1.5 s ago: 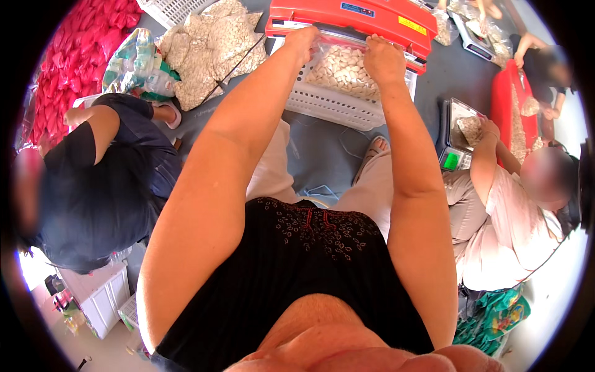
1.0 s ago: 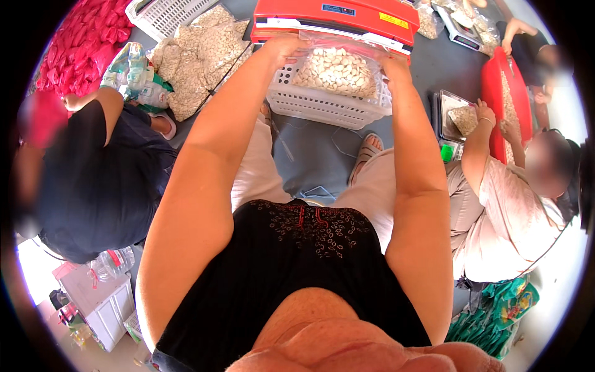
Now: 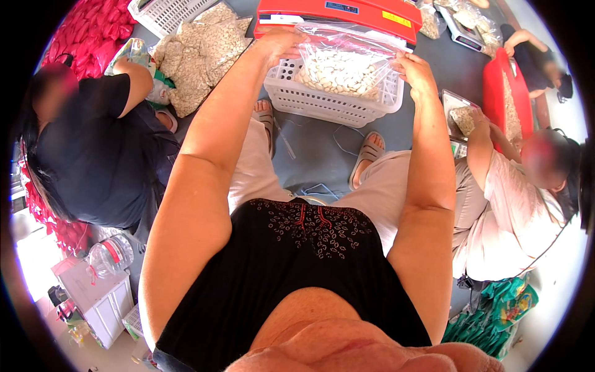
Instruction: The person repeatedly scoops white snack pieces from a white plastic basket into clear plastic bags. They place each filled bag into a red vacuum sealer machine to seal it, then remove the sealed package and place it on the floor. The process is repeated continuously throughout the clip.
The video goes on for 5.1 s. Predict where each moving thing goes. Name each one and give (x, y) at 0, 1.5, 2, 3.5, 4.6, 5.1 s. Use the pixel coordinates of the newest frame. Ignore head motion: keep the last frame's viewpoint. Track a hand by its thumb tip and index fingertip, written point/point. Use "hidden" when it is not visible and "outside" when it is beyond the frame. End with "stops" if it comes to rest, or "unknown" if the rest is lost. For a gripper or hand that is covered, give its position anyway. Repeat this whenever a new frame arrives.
clear bag of white snack pieces: (342, 68) (211, 35) hidden hidden hidden hidden
clear bag of white snack pieces: (463, 119) (463, 119) (463, 119) (371, 65) (360, 77) (355, 66)
left hand: (309, 37)/(307, 38) (167, 7)/(173, 9) (303, 10)/(302, 10) (340, 38)/(337, 39) (373, 54)/(368, 54) (339, 36)/(328, 31)
right hand: (395, 53)/(394, 55) (400, 58)/(395, 62) (412, 108)/(422, 104) (396, 50)/(403, 52) (380, 52)/(374, 52) (403, 59)/(405, 64)

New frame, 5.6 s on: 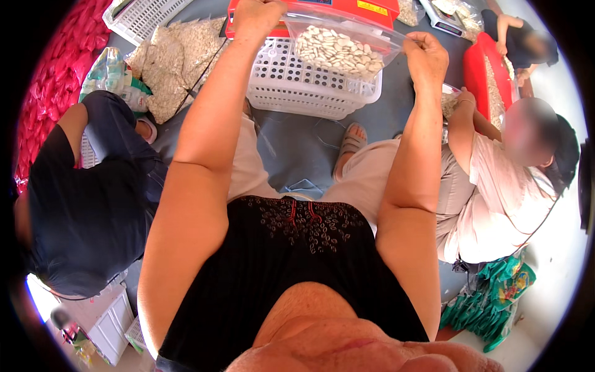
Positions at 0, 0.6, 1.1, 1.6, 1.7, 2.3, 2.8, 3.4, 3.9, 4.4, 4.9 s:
clear bag of white snack pieces: (338, 47) (337, 53) (333, 51) (336, 51) (335, 51) (336, 52) (334, 50) (321, 52) (316, 60) (319, 60) (309, 59)
left hand: (278, 12)/(281, 10) (286, 23)/(286, 22) (283, 18)/(293, 12) (308, 24)/(313, 11) (312, 27)/(319, 19) (302, 25)/(313, 21) (294, 19)/(294, 17) (276, 11)/(281, 13) (277, 27)/(272, 33) stops
right hand: (404, 43)/(404, 38) (401, 52)/(393, 35) (397, 45)/(393, 43) (399, 44)/(395, 44) (399, 44)/(395, 43) (398, 45)/(394, 46) (397, 43)/(392, 43) (392, 30)/(385, 30) (364, 39)/(366, 47) (369, 38)/(370, 48) (345, 29)/(344, 15)

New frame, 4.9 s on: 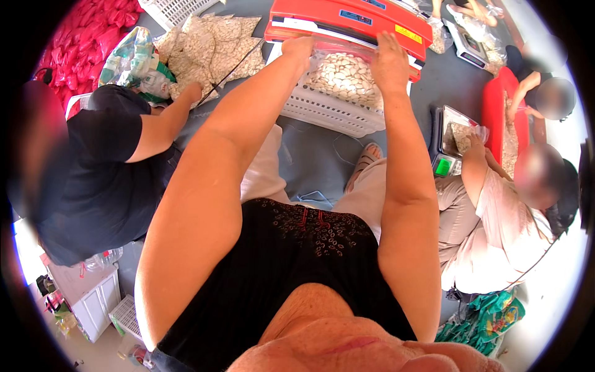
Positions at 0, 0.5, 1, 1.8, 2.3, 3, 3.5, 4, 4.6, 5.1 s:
clear bag of white snack pieces: (342, 75) (338, 75) (337, 75) (348, 78) (349, 78) (190, 40) (212, 47) hidden hidden hidden
clear bag of white snack pieces: (462, 136) (462, 136) (462, 136) (462, 136) (462, 136) (462, 136) (385, 141) (423, 129) (400, 87) (373, 91)
left hand: (315, 40)/(312, 40) (316, 43)/(312, 39) (319, 42)/(316, 40) (318, 45)/(318, 44) (319, 46)/(319, 46) outside outside (311, 3)/(317, 5) (354, 40)/(354, 42) (390, 72)/(386, 60)
right hand: (382, 52)/(382, 38) (368, 56)/(365, 47) (368, 56)/(365, 49) (396, 75)/(398, 72) (399, 81)/(400, 79) (427, 103)/(427, 103) (404, 132)/(408, 133) (446, 123)/(448, 125) (438, 67)/(440, 69) (393, 63)/(392, 68)

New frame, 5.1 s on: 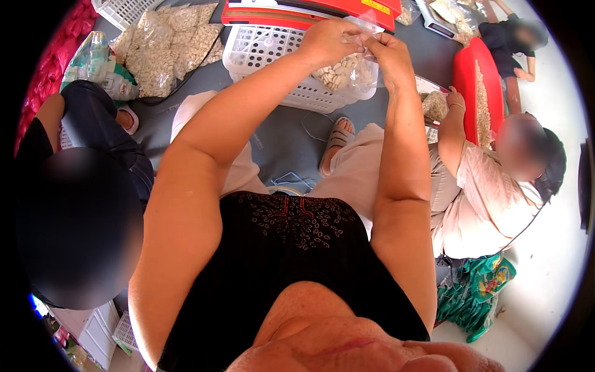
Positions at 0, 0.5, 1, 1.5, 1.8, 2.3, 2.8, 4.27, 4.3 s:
clear bag of white snack pieces: (344, 69) (340, 53) (332, 48) (332, 47) (332, 47) (315, 49) (306, 51) (295, 52) (294, 52)
left hand: (360, 47)/(355, 35) (311, 11)/(309, 11) (283, 9)/(282, 8) (282, 5)/(284, 9) (284, 4)/(287, 9) outside/(268, 6) (267, 11)/(261, 17) (268, 16)/(262, 21) (269, 16)/(263, 21)
right hand: (363, 38)/(362, 43) (411, 49)/(412, 48) (426, 45)/(431, 33) (397, 34)/(394, 31) (394, 34)/(390, 32) (382, 29)/(376, 30) (354, 32)/(356, 41) (321, 27)/(330, 11) (321, 27)/(330, 12)

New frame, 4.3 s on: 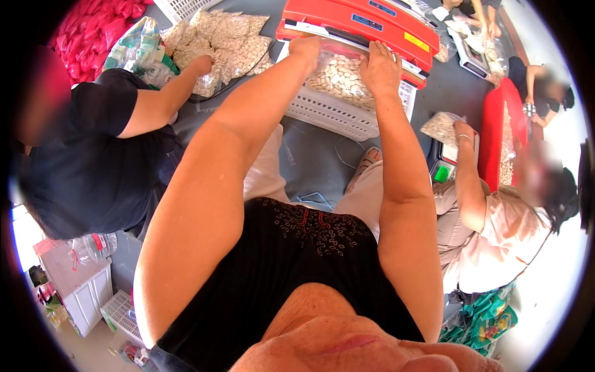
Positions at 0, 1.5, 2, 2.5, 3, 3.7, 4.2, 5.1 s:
clear bag of white snack pieces: (339, 75) (348, 80) (349, 77) (362, 85) (218, 15) (214, 31) (214, 31) hidden
clear bag of white snack pieces: (442, 128) (442, 128) (442, 128) (442, 128) (442, 128) (392, 142) (433, 141) (386, 86)
left hand: (318, 39)/(312, 43) (326, 47)/(323, 44) (330, 52)/(327, 47) (355, 63)/(349, 58) outside (361, 34)/(356, 31) (362, 34)/(354, 35) (389, 59)/(397, 53)
right hand: (365, 56)/(373, 42) (392, 72)/(393, 72) (398, 80)/(398, 79) (407, 84)/(407, 83) (436, 97)/(435, 98) (409, 141)/(409, 141) (459, 138)/(459, 138) (413, 71)/(406, 70)

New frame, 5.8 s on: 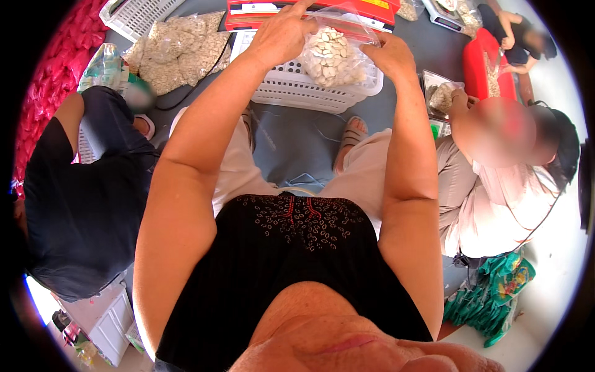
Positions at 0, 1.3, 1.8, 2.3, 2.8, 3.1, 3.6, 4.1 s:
clear bag of white snack pieces: (332, 55) (325, 47) (325, 45) (326, 46) (321, 49) (321, 57) (320, 56) (312, 54)
left hand: (310, 27)/(314, 25) (279, 22)/(272, 21) (281, 8)/(280, 2) (288, 13)/(289, 14) (280, 5)/(274, 14) (283, 16)/(283, 20) (279, 19)/(277, 22) (272, 21)/(267, 27)
right hand: (371, 47)/(376, 44) (409, 33)/(405, 17) (389, 36)/(384, 31) (382, 38)/(377, 37) (392, 33)/(383, 34) (385, 35)/(375, 36) (390, 37)/(382, 39) (360, 32)/(358, 40)

